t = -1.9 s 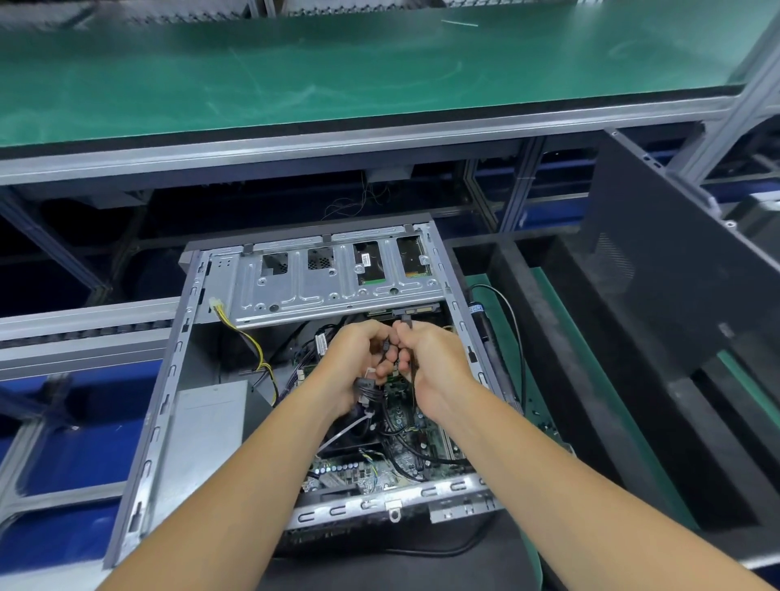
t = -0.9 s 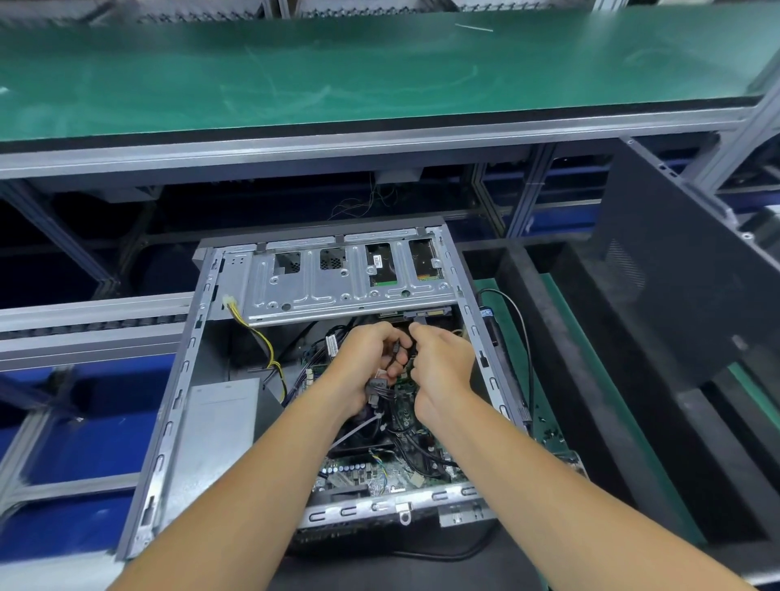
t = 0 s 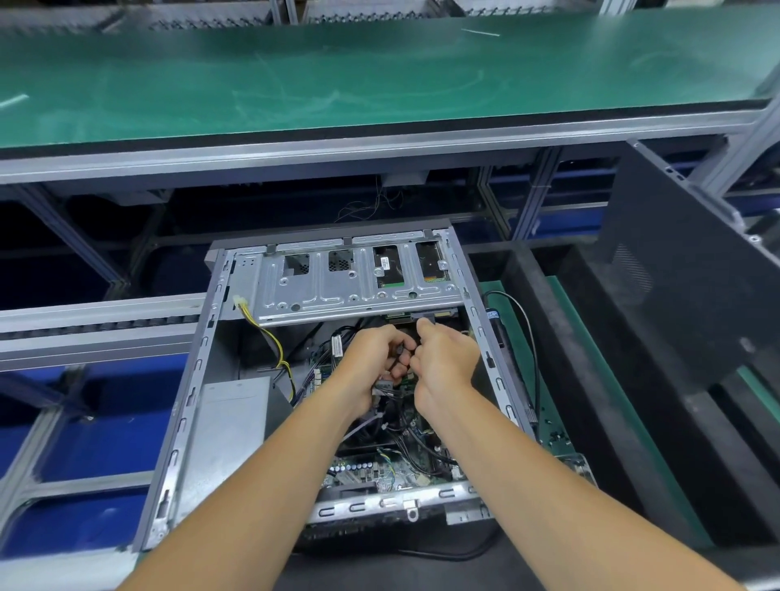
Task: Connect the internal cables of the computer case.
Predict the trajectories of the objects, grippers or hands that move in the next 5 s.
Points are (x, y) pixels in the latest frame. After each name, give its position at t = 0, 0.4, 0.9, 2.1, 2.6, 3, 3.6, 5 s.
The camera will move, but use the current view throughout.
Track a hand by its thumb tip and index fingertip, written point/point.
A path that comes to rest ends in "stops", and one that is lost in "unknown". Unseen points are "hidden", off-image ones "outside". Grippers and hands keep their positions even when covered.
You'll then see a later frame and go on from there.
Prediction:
black power cable bundle with connectors: (388, 375) (365, 354) (346, 338) (336, 341) (378, 378) (442, 361) (452, 337) (416, 353)
black SATA data cable: (409, 390) (427, 368) (428, 370) (425, 368) (434, 352) hidden hidden hidden
left hand: (405, 341)/(416, 348) (378, 311)/(394, 309) (340, 300)/(349, 290) (318, 292)/(329, 290) (370, 300)/(372, 310) (438, 350)/(465, 334) (481, 365)/(449, 346) (428, 326)/(432, 329)
right hand: (419, 325)/(419, 332) (376, 407)/(414, 388) (411, 413)/(429, 414) (382, 415)/(399, 401) (442, 350)/(439, 355) (468, 337)/(455, 337) (476, 323)/(454, 313) (439, 328)/(435, 329)

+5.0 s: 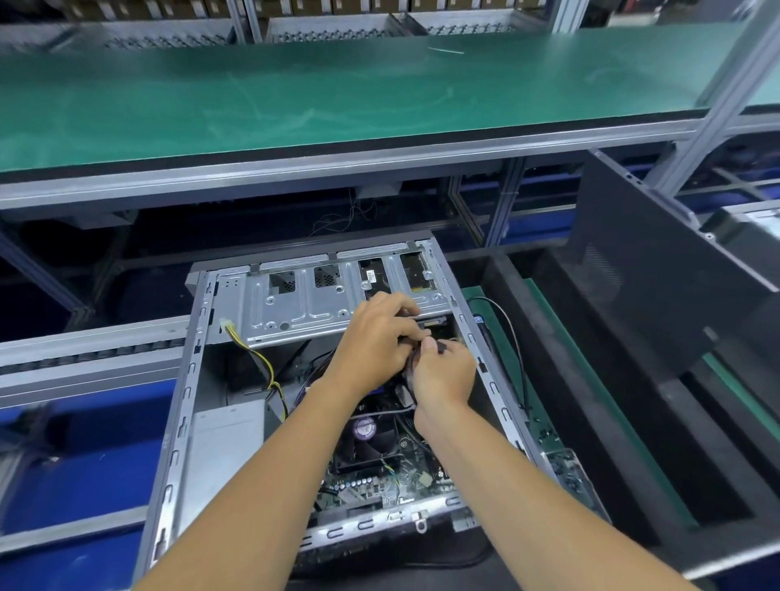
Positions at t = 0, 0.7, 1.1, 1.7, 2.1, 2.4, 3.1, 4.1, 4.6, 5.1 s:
left hand: (419, 336)/(423, 339) (410, 339)/(415, 334) (424, 328)/(422, 332) (426, 322)/(430, 313) (425, 324)/(429, 321) (425, 324)/(427, 322) (423, 324)/(425, 325) (410, 329)/(417, 325) (414, 327)/(426, 318) (420, 326)/(428, 323)

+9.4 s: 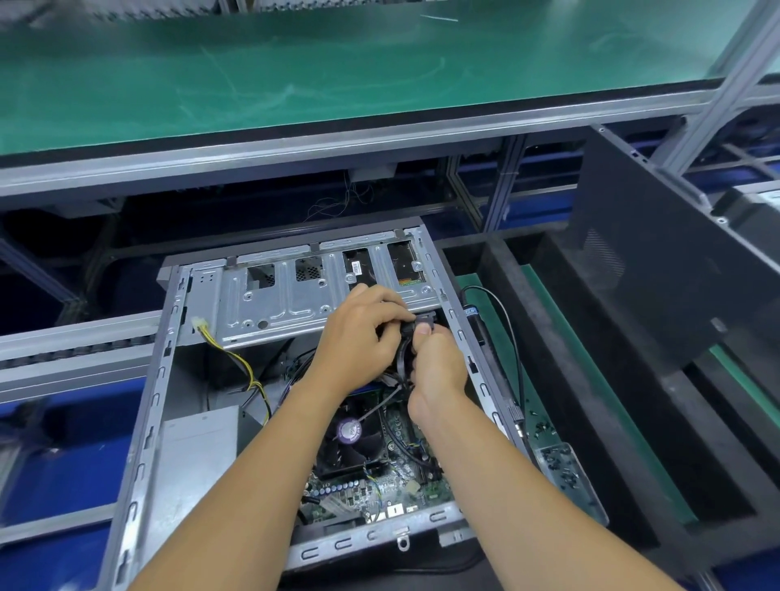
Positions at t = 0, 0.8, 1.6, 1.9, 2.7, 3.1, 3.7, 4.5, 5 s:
black power cable bundle with connectors: (405, 353) (405, 356) (406, 358) (405, 356) (423, 352) (402, 342) (371, 323) (370, 325) (367, 335)
left hand: (392, 317)/(411, 318) (412, 318)/(419, 314) (409, 319)/(416, 316) (407, 319)/(414, 319) (411, 347)/(411, 361) (382, 387)/(394, 359) (375, 325)/(382, 333) (359, 341)/(360, 351) (355, 319)/(367, 326)
right hand: (417, 330)/(404, 323) (420, 329)/(405, 335) (414, 328)/(408, 337) (417, 325)/(412, 338) (461, 276)/(448, 296) (445, 264)/(427, 278) (341, 389)/(358, 349) (435, 315)/(413, 309) (436, 337)/(409, 349)

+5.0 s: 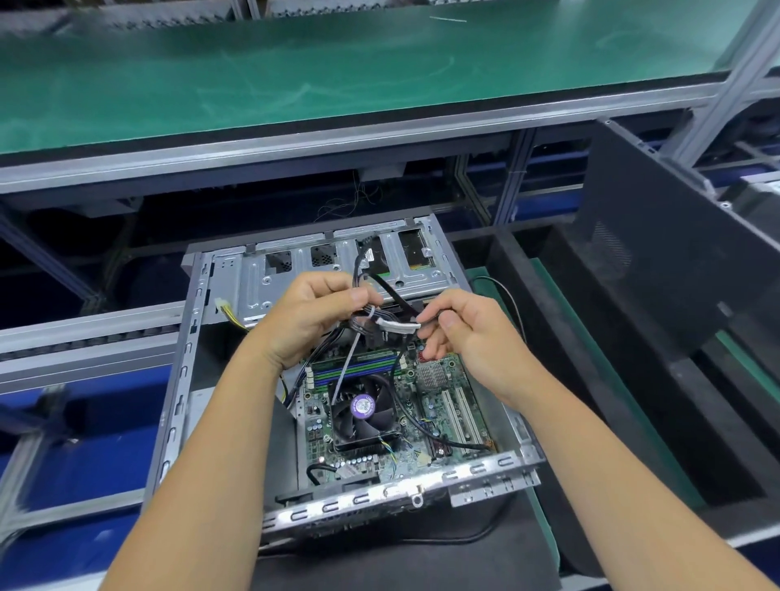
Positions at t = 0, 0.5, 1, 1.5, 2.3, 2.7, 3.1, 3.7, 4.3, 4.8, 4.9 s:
black power cable bundle with connectors: (381, 311) (363, 300) (375, 310) (373, 314) (403, 312) (414, 320) (417, 342) (408, 322) (412, 322) (406, 320) (407, 319)
left hand: (371, 293)/(382, 301) (367, 288)/(371, 303) (373, 294)/(365, 308) (374, 295)/(380, 294) (405, 297)/(399, 317) (406, 286)/(420, 266) (422, 308)/(423, 298) (415, 329)/(425, 306) (413, 320)/(422, 300) stops
right hand: (447, 315)/(421, 324) (341, 363)/(351, 309) (398, 324)/(398, 306) (387, 329)/(391, 315) (408, 273)/(392, 251) (404, 295)/(400, 283) (409, 320)/(401, 302) (438, 311)/(421, 313) (432, 313)/(432, 301) stops

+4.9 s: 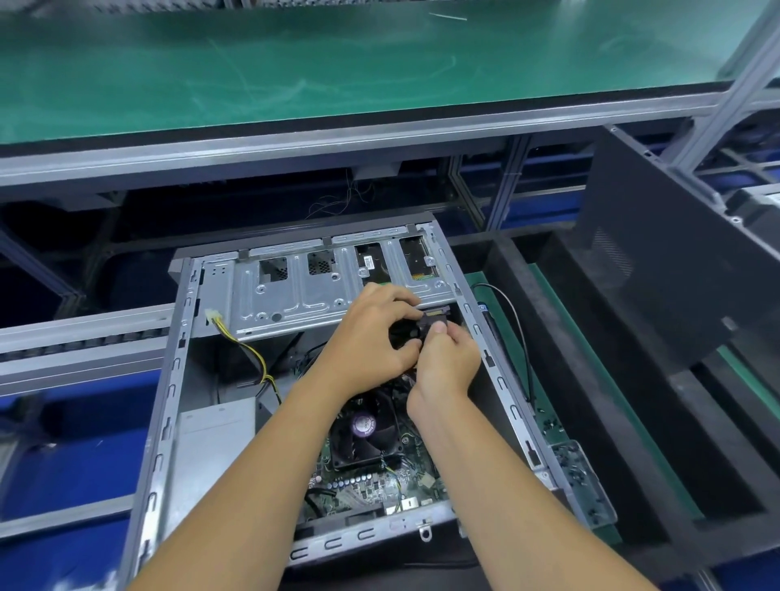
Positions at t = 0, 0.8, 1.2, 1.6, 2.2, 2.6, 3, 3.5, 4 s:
black power cable bundle with connectors: (409, 333) (417, 332) (418, 333) (418, 330) (418, 330) (418, 331) (423, 338) (411, 369) (414, 351)
left hand: (419, 335)/(423, 313) (421, 336)/(430, 312) (421, 336)/(430, 313) (420, 335)/(429, 310) (421, 335)/(432, 311) (422, 334)/(431, 310) (423, 312)/(434, 306) (443, 305)/(434, 319) (433, 305)/(430, 310)
right hand: (436, 324)/(431, 316) (436, 322)/(432, 319) (436, 323)/(432, 319) (434, 322)/(429, 314) (434, 322)/(428, 316) (433, 322)/(424, 316) (438, 336)/(425, 327) (439, 330)/(424, 331) (434, 331)/(444, 353)

